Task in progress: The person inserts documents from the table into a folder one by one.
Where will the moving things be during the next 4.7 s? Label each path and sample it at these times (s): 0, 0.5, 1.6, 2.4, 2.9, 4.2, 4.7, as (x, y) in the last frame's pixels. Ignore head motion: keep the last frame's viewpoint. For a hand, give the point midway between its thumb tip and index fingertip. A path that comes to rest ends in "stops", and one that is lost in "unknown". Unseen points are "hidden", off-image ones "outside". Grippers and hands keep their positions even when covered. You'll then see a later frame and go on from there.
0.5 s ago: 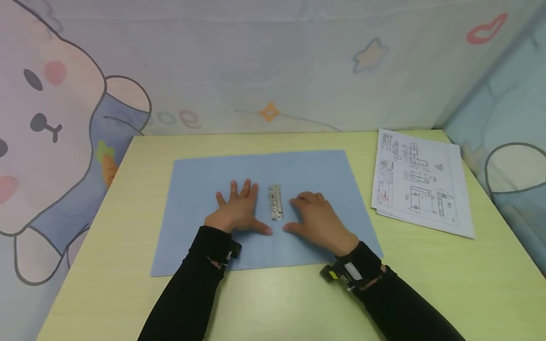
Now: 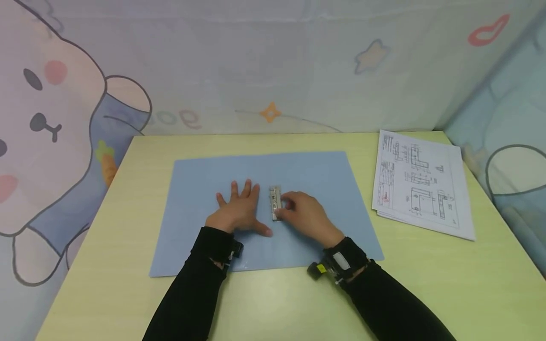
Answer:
right hand: (285, 202) (278, 204) (280, 201) (292, 205) (298, 212) (298, 210) (305, 204)

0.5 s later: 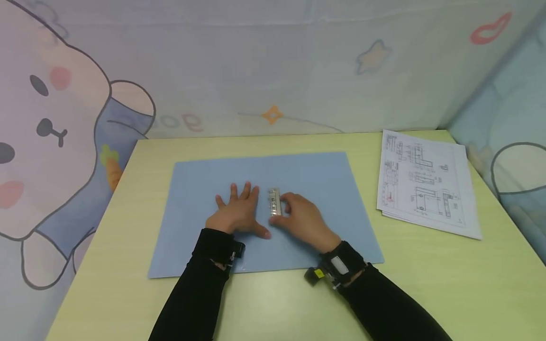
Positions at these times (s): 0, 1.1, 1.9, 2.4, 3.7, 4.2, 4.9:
left hand: (272, 206) (277, 206) (279, 198) (276, 191) (272, 199) unknown
right hand: (282, 206) (284, 202) (296, 206) (303, 213) (302, 211) (310, 205) (382, 192)

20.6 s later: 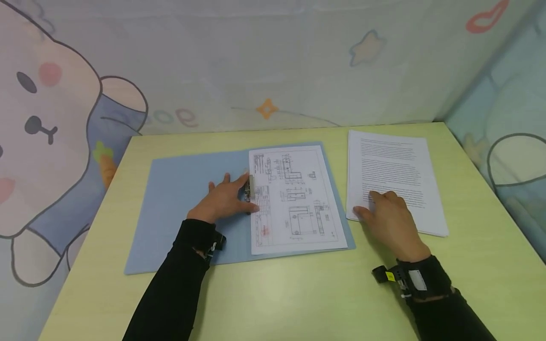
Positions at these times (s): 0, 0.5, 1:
right hand: (364, 201) (343, 216) (344, 213)

